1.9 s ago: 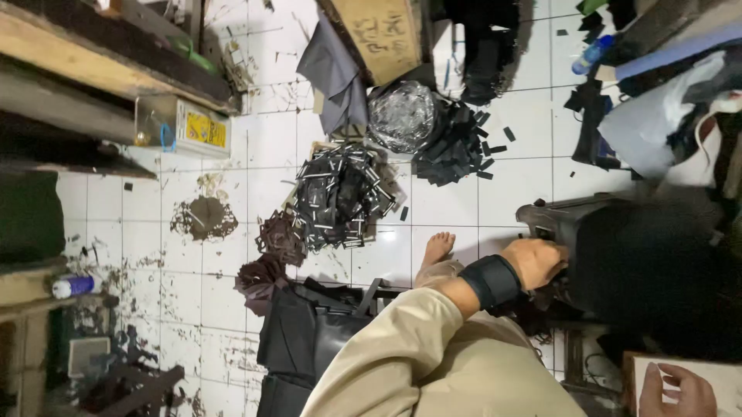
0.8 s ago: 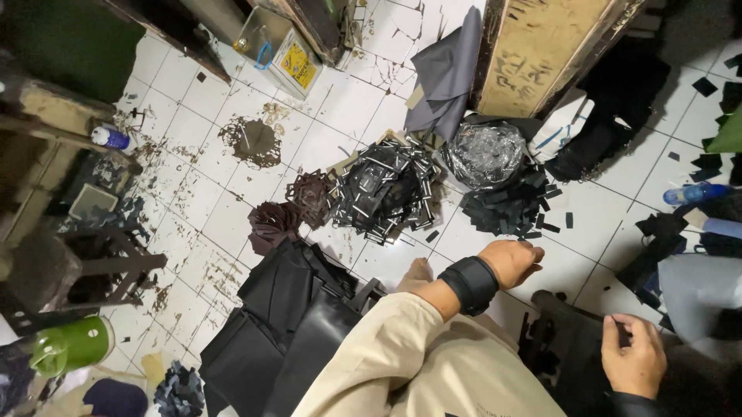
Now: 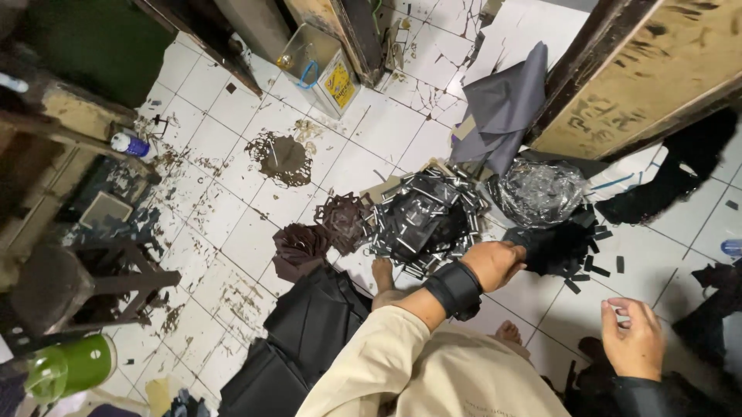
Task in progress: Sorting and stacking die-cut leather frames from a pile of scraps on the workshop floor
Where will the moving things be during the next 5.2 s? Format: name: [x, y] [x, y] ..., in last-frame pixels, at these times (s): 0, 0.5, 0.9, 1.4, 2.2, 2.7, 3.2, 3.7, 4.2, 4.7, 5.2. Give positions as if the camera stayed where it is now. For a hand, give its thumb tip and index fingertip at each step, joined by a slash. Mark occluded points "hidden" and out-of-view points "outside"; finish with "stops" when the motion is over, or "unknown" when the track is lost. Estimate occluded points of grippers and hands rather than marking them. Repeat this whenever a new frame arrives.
left hand: [519, 265]/[516, 260] [401, 196]/[403, 193] [362, 165]/[362, 163] [366, 144]/[364, 142] [300, 92]/[306, 88] [310, 109]/[316, 106] [323, 136]/[327, 134] [340, 155]/[343, 152] [340, 158]/[342, 156] [335, 170]/[351, 155] [340, 164]/[348, 154]
right hand: [608, 309]/[612, 307] [518, 250]/[525, 250] [480, 195]/[484, 191] [460, 170]/[464, 167] [359, 113]/[366, 110] [360, 130]/[370, 130] [358, 188]/[366, 190] [365, 205]/[379, 200] [370, 203]/[378, 202] [348, 174]/[353, 173] [349, 161]/[353, 158]

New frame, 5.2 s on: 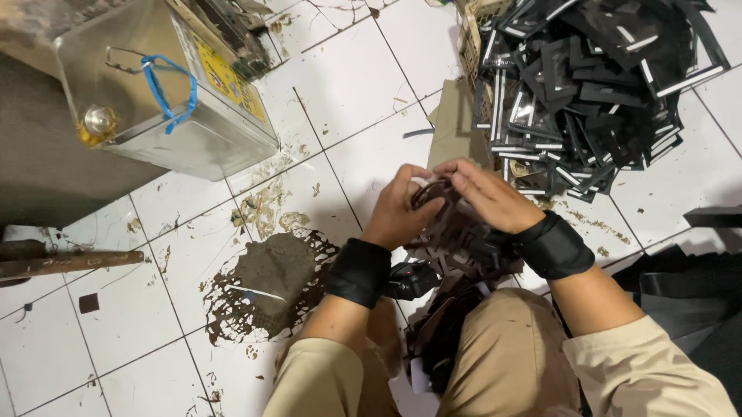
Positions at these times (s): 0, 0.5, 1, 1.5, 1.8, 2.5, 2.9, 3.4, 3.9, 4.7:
stack of brown leather frames: [431, 195] [428, 193] [423, 189] [428, 193] [420, 190] [395, 173] [400, 190] [420, 196] [393, 194] [405, 189]
left hand: [442, 206]/[429, 178] [443, 200]/[431, 171] [434, 198]/[424, 167] [429, 185]/[438, 173] [408, 166]/[417, 158] [405, 170]/[373, 140] [430, 194]/[389, 153] [460, 226]/[414, 155] [424, 209]/[389, 155] [425, 199]/[403, 158]
right hand: [454, 177]/[438, 174] [476, 247]/[476, 215] [489, 220]/[480, 209] [464, 210]/[437, 190] [490, 189]/[483, 180] [438, 218]/[432, 188] [460, 237]/[467, 228] [471, 211]/[470, 207] [457, 218]/[464, 199] [470, 213]/[470, 191]

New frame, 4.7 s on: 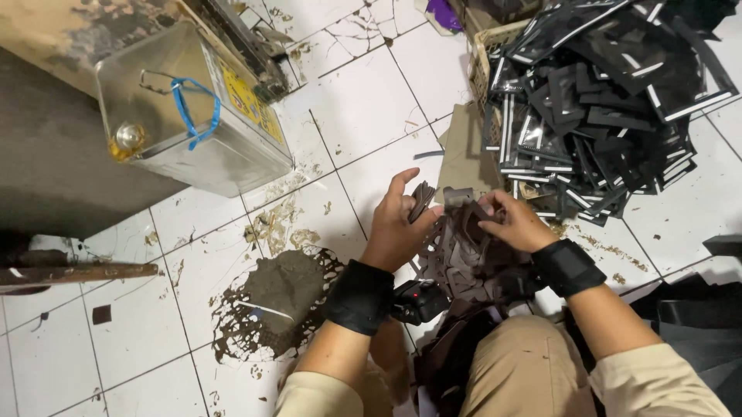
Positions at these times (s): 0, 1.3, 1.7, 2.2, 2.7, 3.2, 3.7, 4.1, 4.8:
stack of brown leather frames: [420, 202] [419, 203] [413, 203] [412, 204] [410, 209] [417, 207] [452, 226] [437, 219] [433, 208]
brown leather frame: hidden hidden [485, 222] [478, 231] [485, 226] [474, 237] [469, 226] [474, 218] [469, 215]
left hand: [440, 212]/[418, 172] [436, 208]/[420, 174] [431, 207]/[416, 177] [429, 210]/[415, 179] [425, 216]/[413, 186] [437, 212]/[424, 183] [472, 251]/[450, 189] [467, 229]/[444, 182] [441, 205]/[437, 175]
right hand: [482, 229]/[482, 207] [480, 242]/[480, 224] [498, 230]/[508, 227] [493, 236]/[499, 228] [494, 236]/[523, 234] [488, 245]/[491, 234] [475, 240]/[462, 221] [487, 208]/[480, 200] [480, 199]/[479, 192]

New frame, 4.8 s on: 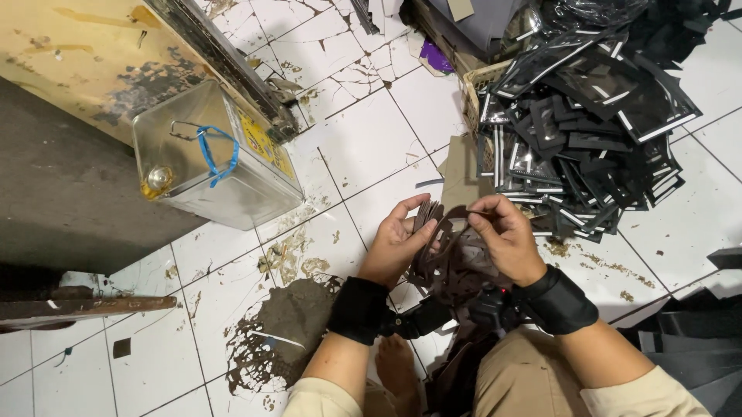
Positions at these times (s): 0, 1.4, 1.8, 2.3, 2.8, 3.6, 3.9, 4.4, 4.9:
stack of brown leather frames: [427, 226] [406, 231] [402, 230] [403, 230] [405, 227] [428, 235] [430, 243] [416, 234] [423, 229]
small bunch of brown leather frames: hidden hidden hidden hidden hidden hidden hidden [499, 273] [471, 242]
left hand: [433, 222]/[429, 196] [425, 242]/[401, 198] [421, 241]/[401, 199] [419, 240]/[401, 201] [423, 237]/[407, 199] [469, 270]/[432, 204] [453, 258]/[438, 211] [440, 246]/[419, 204] [444, 238]/[421, 205]
right hand: [470, 217]/[469, 211] [490, 268]/[495, 251] [488, 263]/[496, 256] [484, 243]/[488, 234] [476, 252]/[478, 243] [469, 260]/[458, 258] [456, 250]/[452, 223] [504, 300]/[500, 291] [481, 236]/[479, 236]

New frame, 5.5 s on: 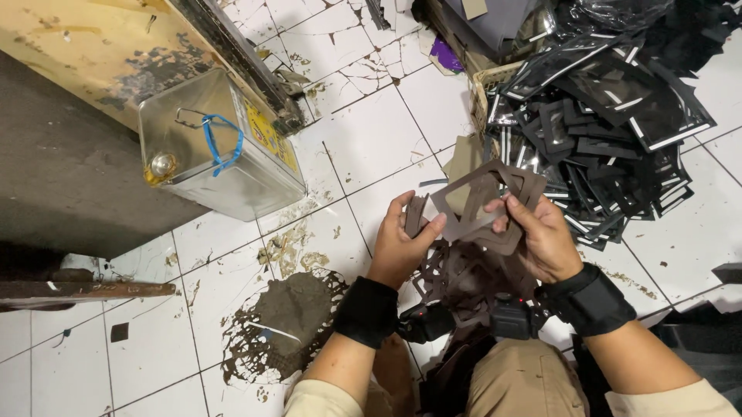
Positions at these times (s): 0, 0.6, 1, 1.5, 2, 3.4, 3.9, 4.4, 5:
stack of brown leather frames: [414, 217] [417, 202] [419, 200] [404, 198] [431, 212] [425, 213] [419, 210] [418, 205] [438, 218]
small bunch of brown leather frames: [489, 206] [467, 204] [469, 205] [493, 221] [450, 218] [476, 214] [471, 191] hidden hidden
left hand: [446, 219]/[417, 194] [438, 214]/[407, 175] [453, 225]/[398, 167] [429, 207]/[387, 167] [455, 225]/[414, 171] [442, 210]/[412, 170] [434, 208]/[403, 171] [439, 207]/[398, 169] [452, 226]/[420, 176]
right hand: [514, 198]/[509, 196] [476, 221]/[468, 212] [479, 216]/[468, 213] [491, 218]/[483, 221] [450, 233]/[442, 222] [509, 191]/[509, 183] [520, 193]/[512, 182] [467, 235]/[469, 236] [465, 227]/[447, 189]

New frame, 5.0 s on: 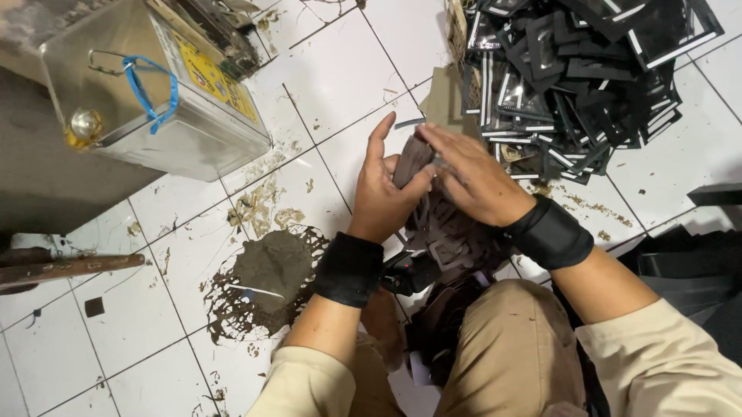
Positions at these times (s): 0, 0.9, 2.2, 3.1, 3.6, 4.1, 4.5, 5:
stack of brown leather frames: [413, 162] [379, 164] [388, 160] [402, 171] [403, 170] [410, 172] [409, 172] [375, 179]
brown leather frame: hidden [470, 184] [478, 209] [441, 177] [440, 168] [442, 161] [442, 192] [397, 212]
left hand: [429, 171]/[389, 114] [396, 170]/[360, 121] [411, 171]/[374, 122] [422, 185]/[396, 130] [429, 184]/[400, 132] [431, 193]/[404, 137] [436, 195]/[403, 134] [394, 189]/[369, 142]
right hand: [444, 171]/[422, 128] [483, 191]/[482, 179] [485, 202]/[470, 172] [441, 202]/[428, 155] [442, 185]/[434, 184] [447, 176]/[434, 174] [456, 195]/[459, 193] [430, 208]/[438, 199]

